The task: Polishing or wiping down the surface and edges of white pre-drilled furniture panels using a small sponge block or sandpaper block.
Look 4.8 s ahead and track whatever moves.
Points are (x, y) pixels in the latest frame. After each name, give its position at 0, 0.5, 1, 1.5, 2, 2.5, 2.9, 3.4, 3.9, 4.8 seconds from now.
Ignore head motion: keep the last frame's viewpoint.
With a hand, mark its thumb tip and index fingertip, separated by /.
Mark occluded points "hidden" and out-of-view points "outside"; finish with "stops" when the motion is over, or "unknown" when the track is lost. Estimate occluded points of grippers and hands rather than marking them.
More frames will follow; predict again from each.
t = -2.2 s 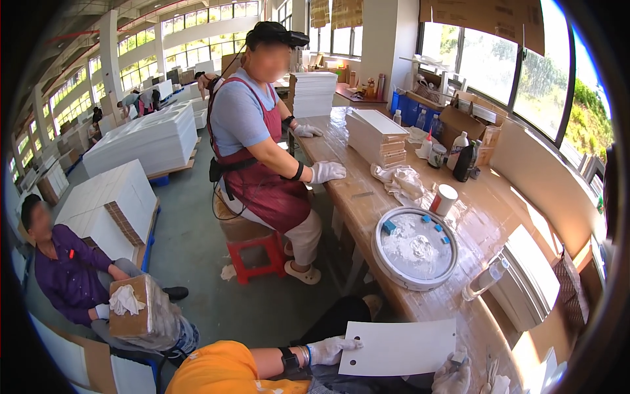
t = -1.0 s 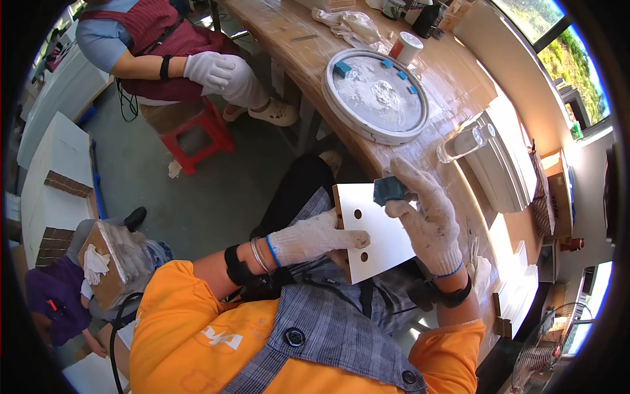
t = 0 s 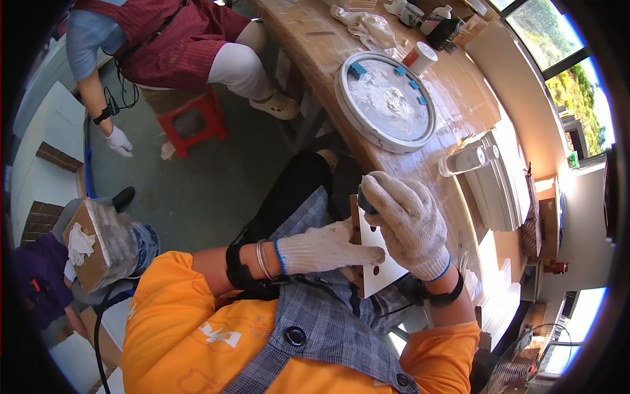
white pre-drilled panel: (379, 251) (378, 254) (384, 245) (384, 241) (371, 242) (371, 248) (366, 250) (375, 232) (366, 228) (366, 219)
blue sponge block: (365, 200) (361, 202) (381, 188) (396, 180) (370, 193) (356, 196) (354, 204) (384, 228) (397, 227) (394, 211)
left hand: (382, 254)/(376, 245) (379, 254)/(369, 238) (378, 254)/(371, 248) (375, 252)/(371, 245) (370, 247)/(362, 227) (368, 250)/(364, 238) (369, 252)/(364, 240) (359, 232)/(362, 215) (340, 222)/(347, 218) (321, 207)/(334, 203)
right hand: (375, 219)/(368, 180) (374, 218)/(362, 183) (398, 195)/(383, 170) (406, 188)/(399, 158) (376, 213)/(372, 171) (365, 211)/(356, 172) (363, 220)/(353, 181) (379, 244)/(389, 209) (404, 232)/(406, 209) (391, 214)/(392, 207)

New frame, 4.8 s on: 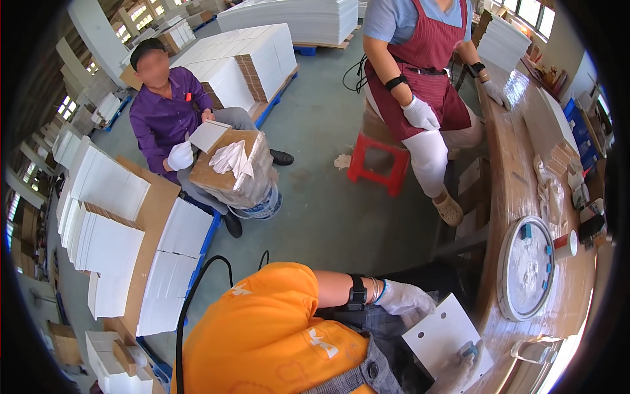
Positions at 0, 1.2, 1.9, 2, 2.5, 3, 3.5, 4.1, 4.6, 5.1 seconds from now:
white pre-drilled panel: (448, 342) (448, 342) (449, 341) (448, 341) (449, 341) (449, 343) (445, 352) (472, 356) (478, 348) (483, 345)
blue sponge block: (469, 351) (463, 351) (463, 350) (463, 350) (462, 349) (461, 350) (451, 376) outside (421, 385) (426, 382)
left hand: (432, 310)/(440, 314) (431, 309)/(438, 313) (431, 309)/(438, 313) (431, 309)/(438, 313) (429, 311)/(436, 317) (431, 306)/(436, 314) (431, 324)/(429, 329) (460, 343)/(464, 339) (460, 351)/(461, 346) (463, 351)/(462, 346)
right hand: (465, 351)/(470, 348) (457, 353)/(463, 347) (461, 355)/(468, 346) (460, 354)/(469, 345) (462, 355)/(471, 344) (461, 356)/(471, 344) (458, 380)/(464, 366) outside (401, 388)/(435, 383) (408, 386)/(438, 380)

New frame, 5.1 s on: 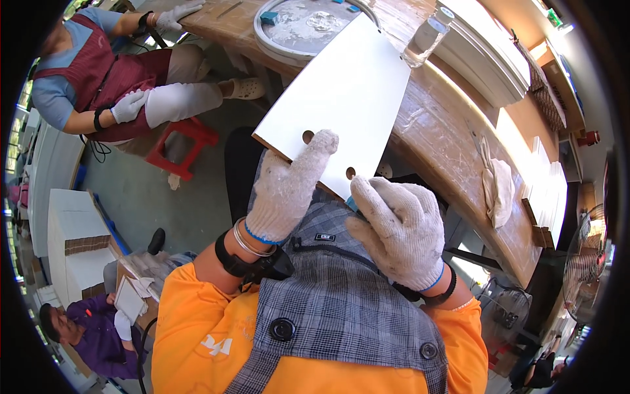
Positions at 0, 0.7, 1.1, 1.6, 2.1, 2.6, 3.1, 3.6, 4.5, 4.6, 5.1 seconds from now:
white pre-drilled panel: (340, 106) (336, 97) (330, 91) (266, 91) (199, 90) outside (545, 129) (553, 193) (541, 182) stops
blue sponge block: (353, 203) (366, 202) (365, 196) (404, 120) (370, 72) (345, 42) stops
left hand: (329, 139)/(331, 137) (329, 131)/(326, 121) (317, 129)/(316, 119) (219, 146)/(224, 124) (157, 170)/(167, 149) (263, 110)/(245, 66) (490, 209)/(521, 194) (451, 186)/(481, 180) (405, 131)/(412, 117) (403, 132)/(409, 118) (410, 135)/(415, 119)
right hand: (358, 224)/(357, 186) (368, 222)/(366, 187) (367, 217)/(368, 182) (398, 137)/(413, 109) (329, 69)/(341, 36) (279, 153)/(308, 41) (489, 196)/(507, 175) (544, 240)/(545, 229) (533, 208)/(546, 218) (515, 195)/(529, 198) (522, 132)/(538, 126)

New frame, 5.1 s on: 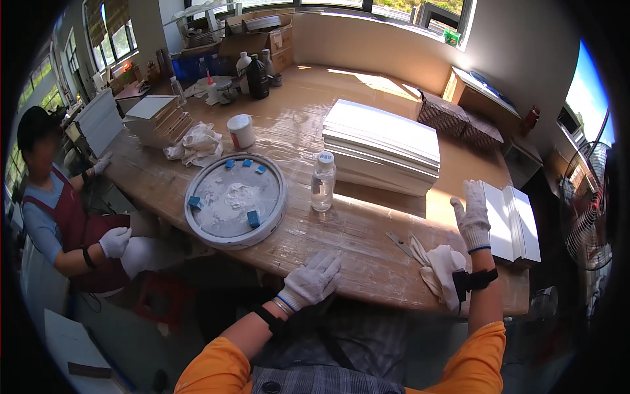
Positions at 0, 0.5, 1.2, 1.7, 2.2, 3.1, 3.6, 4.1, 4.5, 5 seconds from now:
white pre-drilled panel: (384, 130) (381, 134) (351, 283) (310, 306) (302, 314) (299, 308) (280, 304) (321, 313) (317, 306) (308, 310)
white cloth rag: (443, 271) (443, 271) (443, 271) (439, 258) (290, 288) (288, 324) (315, 312) (422, 232) (276, 350) (357, 242)
left hand: (337, 276)/(337, 261) (340, 279)/(339, 263) (268, 268)/(295, 267) (264, 322)/(277, 307) (251, 319)/(275, 308) (243, 311)/(270, 306) (274, 335)/(269, 315) (279, 348)/(287, 334) (279, 351)/(280, 334) (274, 343)/(247, 310)
right hand: (452, 203)/(466, 183) (407, 162)/(412, 155) (407, 298)/(398, 285) (444, 267)/(452, 244) (304, 302)/(299, 275) (303, 353)/(287, 323) (340, 328)/(340, 298) (413, 228)/(416, 208) (293, 351)/(265, 336) (370, 251)/(365, 222)

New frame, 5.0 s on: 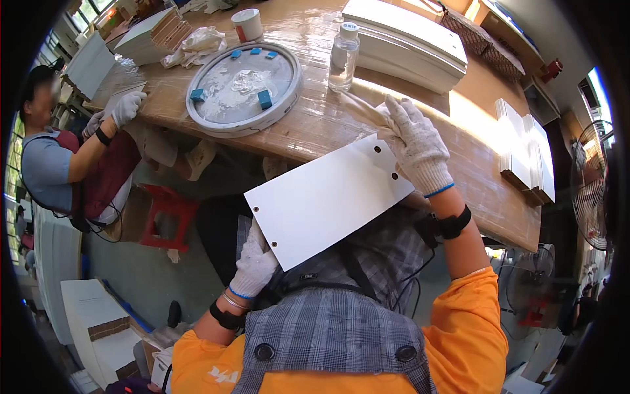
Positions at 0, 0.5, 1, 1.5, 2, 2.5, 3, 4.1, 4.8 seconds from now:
white pre-drilled panel: (328, 200) (334, 194) (344, 199) (464, 298) (467, 301) (396, 206) (356, 209) (361, 212) (357, 205)
white cloth rag: (384, 123) (278, 226) (463, 165) (477, 178) stops
metal scraper blade: (428, 137) (428, 137) (428, 137) (428, 137) (428, 137) (428, 137) (428, 137) (421, 136) (358, 194)
left hand: (289, 241)/(259, 203) (241, 208)/(288, 198) (300, 227)/(305, 211) (431, 301)/(464, 309) (427, 310)/(457, 315) (334, 241)/(342, 222) (304, 239)/(312, 236) (313, 236)/(319, 228) (313, 217)/(285, 185)
right hand: (399, 134)/(395, 99) (291, 249)/(267, 230) (472, 179)/(482, 154) (451, 294)/(452, 277) (481, 288)/(476, 265) (422, 244)/(406, 241) (441, 200)/(436, 203) (429, 128)/(429, 131) (368, 187)/(362, 185)

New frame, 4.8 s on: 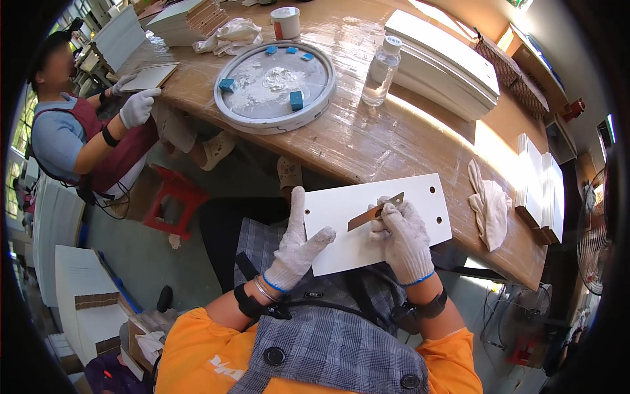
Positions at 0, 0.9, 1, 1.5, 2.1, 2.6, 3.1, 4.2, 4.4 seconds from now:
white pre-drilled panel: (374, 223) (374, 221) (371, 221) (376, 226) (375, 226) (376, 225) (377, 224) (410, 231) (395, 231)
metal scraper blade: (375, 212) (346, 230) (388, 207) (445, 199) (440, 197) (446, 198) (450, 197) (490, 260) (467, 234)
left hand: (329, 229)/(303, 193) (328, 235)/(322, 216) (326, 234)/(303, 195) (325, 231)/(328, 224) (326, 233)/(328, 224) (326, 233)/(326, 227) (324, 237)/(321, 225) (359, 222)/(363, 209) (340, 227)/(343, 214)
right hand: (387, 206)/(381, 204) (376, 234)/(374, 229) (406, 225)/(404, 223) (457, 211)/(457, 202) (454, 209)/(452, 204) (458, 207)/(459, 204) (461, 208)/(462, 205) (498, 283)/(502, 274) (478, 253)/(482, 245)

